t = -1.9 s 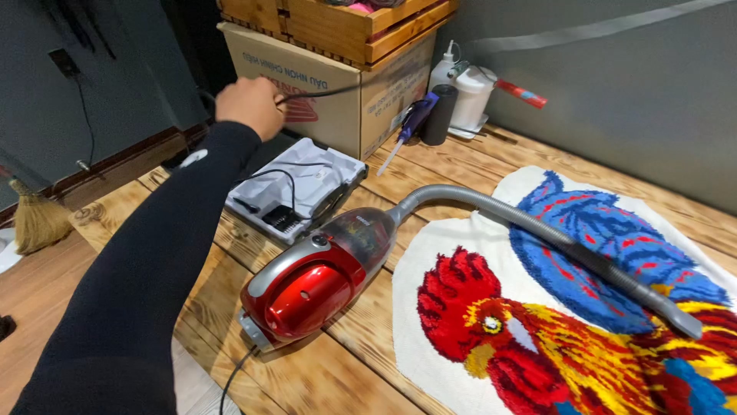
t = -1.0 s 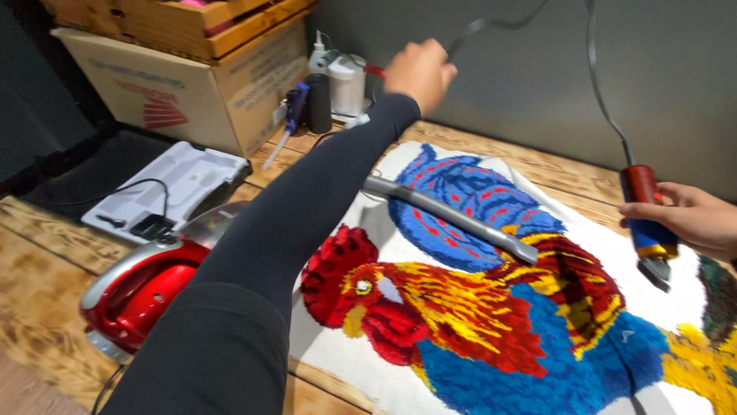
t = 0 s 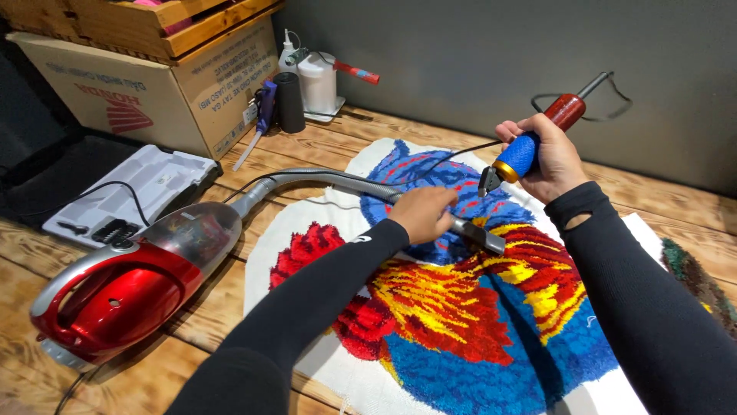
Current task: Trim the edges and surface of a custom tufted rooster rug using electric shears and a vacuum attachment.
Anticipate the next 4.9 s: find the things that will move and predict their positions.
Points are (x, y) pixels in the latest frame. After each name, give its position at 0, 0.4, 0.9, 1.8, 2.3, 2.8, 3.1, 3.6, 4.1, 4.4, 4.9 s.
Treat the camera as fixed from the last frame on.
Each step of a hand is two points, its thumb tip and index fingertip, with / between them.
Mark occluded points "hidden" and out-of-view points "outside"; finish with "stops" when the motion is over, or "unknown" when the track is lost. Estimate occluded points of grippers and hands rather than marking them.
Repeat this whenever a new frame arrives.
red and blue electric shears: (532, 142) (551, 135) (593, 183) (601, 219) (480, 272) (426, 270) stops
red handheld vacuum cleaner: (138, 282) (138, 282) (138, 282) (138, 282) (156, 273) (138, 281) (150, 265) (120, 258) (114, 274) (109, 277) (97, 291)
grey vacuum hose with nozzle: (368, 187) (365, 198) (412, 78) (351, 165) (351, 165) (351, 165) (354, 161) (361, 133) (399, 164) (383, 166) (385, 152)
left hand: (449, 213)/(452, 199) (435, 237)/(447, 226) (387, 106)/(393, 76) (366, 211)/(362, 191) (169, 238)/(139, 217) (135, 254)/(76, 261) (144, 245)/(92, 264) (91, 251)/(55, 268) (109, 259)/(72, 272) (91, 270)/(56, 279) (73, 293)/(42, 301)
right hand: (522, 123)/(517, 122) (548, 117)/(540, 112) (578, 168)/(574, 170) (595, 193)/(596, 194) (487, 236)/(482, 252) (447, 207)/(475, 210) (408, 168)/(413, 140) (429, 137)/(434, 122) (486, 159)/(491, 145) (437, 173)/(437, 153) (410, 165)/(409, 152)

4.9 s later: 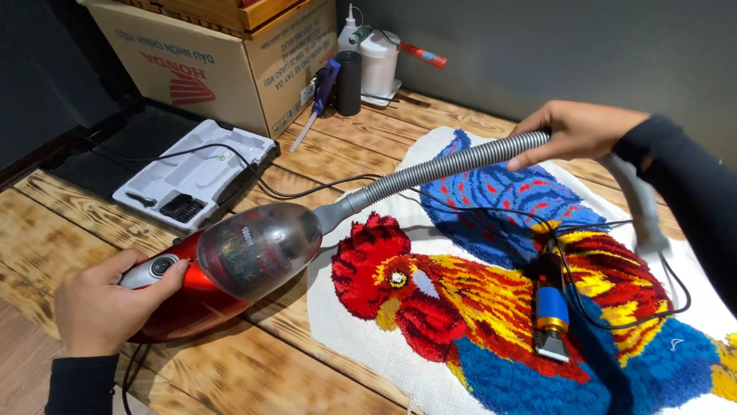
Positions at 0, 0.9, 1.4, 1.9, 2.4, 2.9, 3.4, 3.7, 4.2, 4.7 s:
red and blue electric shears: (550, 301) (550, 301) (550, 301) (550, 301) (550, 301) (550, 301) (550, 301) (550, 301) (550, 301) (572, 283)
red handheld vacuum cleaner: (217, 272) (233, 259) (259, 251) (282, 254) (282, 254) (282, 254) (268, 247) (274, 239) (287, 236) (287, 236)
grey vacuum hose with nozzle: (489, 152) (482, 146) (427, 155) (429, 154) (411, 147) (413, 147) (413, 148) (414, 144) (420, 153) (415, 151)
left hand: (179, 268)/(152, 272) (195, 236)/(158, 257) (236, 212)/(192, 235) (436, 196)/(435, 210) (464, 186)/(467, 206) (308, 190)/(292, 174) (253, 216)/(236, 206) (259, 210)/(242, 198) (451, 234)/(445, 252) (427, 247)/(423, 258)
right hand: (515, 167)/(510, 153) (585, 218)/(574, 214) (491, 212)/(482, 221) (490, 226)/(474, 231) (460, 248)/(482, 214) (458, 241)/(452, 246) (446, 248)/(445, 251) (446, 246)/(447, 253) (478, 255)/(470, 244) (557, 283)/(565, 285)

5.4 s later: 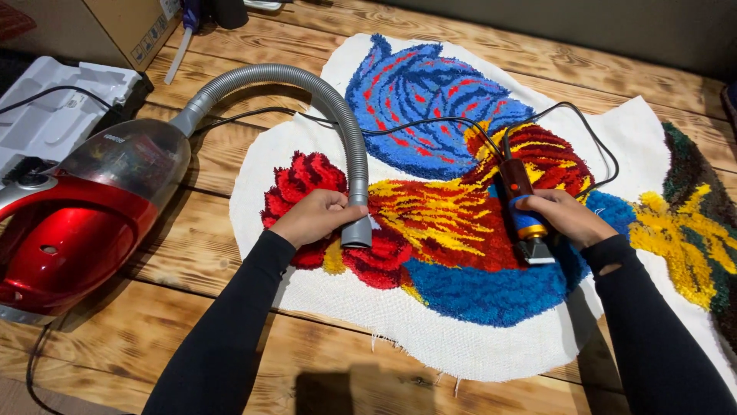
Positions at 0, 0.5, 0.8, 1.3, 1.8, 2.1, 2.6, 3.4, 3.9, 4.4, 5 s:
red and blue electric shears: (523, 207) (512, 187) (523, 192) (521, 189) (538, 186) (557, 171) (549, 172) (556, 170) (541, 167) (523, 165) (533, 164)
grey vacuum hose with nozzle: (302, 78) (320, 70) (333, 74) (332, 67) (335, 73) (331, 79) (328, 80) (322, 80) (321, 80) stops
left hand: (365, 208)/(355, 218) (387, 186)/(386, 186) (411, 186)/(402, 177) (405, 188)/(409, 163) (414, 197)/(413, 166) (409, 204)/(410, 168) (401, 200)/(412, 173) (409, 185)/(426, 165) (407, 182)/(423, 162) (403, 182)/(421, 160) (397, 183)/(416, 160)
right hand: (522, 201)/(516, 208) (514, 173)/(505, 188) (540, 165)/(513, 189) (528, 170)/(511, 187) (529, 180)/(526, 187) (539, 168)/(543, 172) (530, 170)/(540, 172) (534, 167)/(543, 172) (517, 166)/(531, 167) (502, 164)/(517, 165) (508, 164)/(525, 162)

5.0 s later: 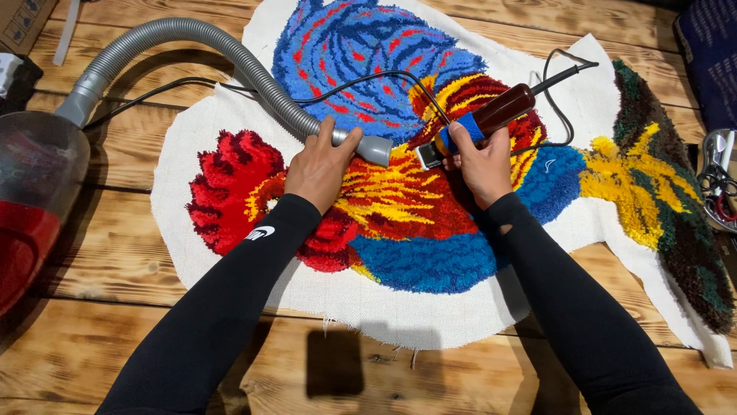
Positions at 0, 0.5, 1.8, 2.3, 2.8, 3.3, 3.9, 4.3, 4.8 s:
red and blue electric shears: (477, 124) (470, 125) (447, 124) (450, 122) (427, 125) (410, 128) (448, 143) (429, 144) (450, 140)
grey vacuum hose with nozzle: (225, 44) (219, 40) (208, 35) (195, 36) (179, 36) (174, 36) (176, 47) (175, 45) (170, 42)
left hand: (340, 156)/(357, 129) (340, 155)/(356, 128) (314, 152)/(335, 126) (308, 152)/(323, 126) (298, 152)/(307, 127) (295, 154)/(305, 127) (304, 170)/(315, 144) (302, 173)/(317, 145) (285, 167)/(295, 138)
right hand: (454, 125)/(472, 121) (447, 125)/(465, 120) (425, 125)/(439, 124) (427, 122)/(445, 118) (404, 125)/(421, 123) (391, 126)/(406, 126) (423, 143)/(443, 140) (406, 146)/(425, 142) (424, 140)/(443, 138)

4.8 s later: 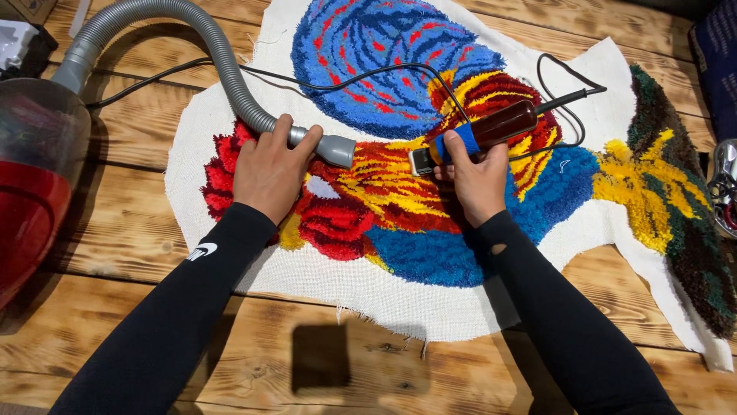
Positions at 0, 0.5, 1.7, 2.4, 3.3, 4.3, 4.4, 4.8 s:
red and blue electric shears: (474, 136) (446, 139) (467, 123) (437, 123) (465, 116) (444, 117) (443, 117) (433, 116)
grey vacuum hose with nozzle: (201, 22) (194, 19) (176, 16) (181, 22) (181, 19) (174, 20) stops
left hand: (306, 156)/(319, 127) (302, 158)/(316, 128) (291, 150)/(299, 123) (305, 151)/(322, 121) (306, 151)/(320, 121) (295, 152)/(311, 121) (290, 151)/(307, 121) (292, 149)/(304, 121)
right hand: (449, 135)/(466, 134) (423, 138)/(441, 134) (444, 118)/(463, 120) (414, 120)/(434, 121) (441, 112)/(460, 112) (419, 113)/(436, 113) (419, 114)/(436, 114) (409, 112)/(426, 114)

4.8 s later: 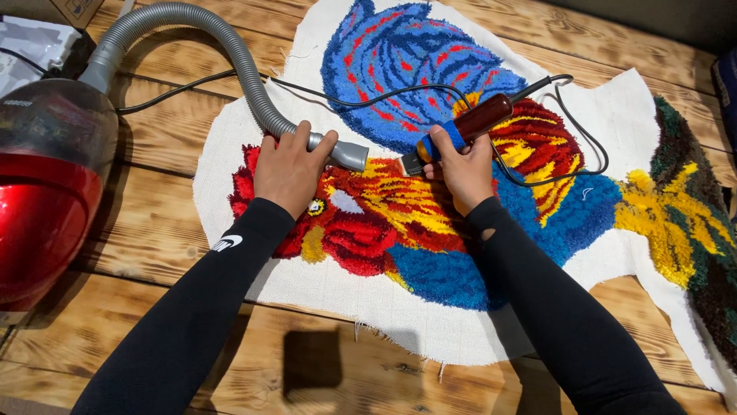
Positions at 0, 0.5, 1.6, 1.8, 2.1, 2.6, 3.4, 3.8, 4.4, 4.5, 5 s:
red and blue electric shears: (458, 131) (464, 130) (427, 132) (458, 131) (449, 141) (431, 140) (447, 119) (429, 125) (423, 122) (420, 123) (411, 124)
grey vacuum hose with nozzle: (221, 29) (220, 31) (215, 27) (217, 27) (217, 29) (213, 29) (208, 29) (202, 28) stops
left hand: (319, 157)/(332, 131) (316, 158)/(331, 132) (309, 158)/(321, 133) (308, 159)/(321, 133) (307, 160)/(322, 134) (299, 160)/(314, 135) (293, 158)/(307, 133) stops
right hand: (436, 127)/(451, 130) (441, 125)/(456, 128) (407, 130)/(424, 132) (433, 129)/(451, 128) (424, 139)/(442, 138) (405, 140)/(424, 139) (422, 118)/(441, 116) (405, 122)/(423, 123) (398, 120)/(416, 120) (396, 121)/(414, 121) (384, 125)/(402, 124)

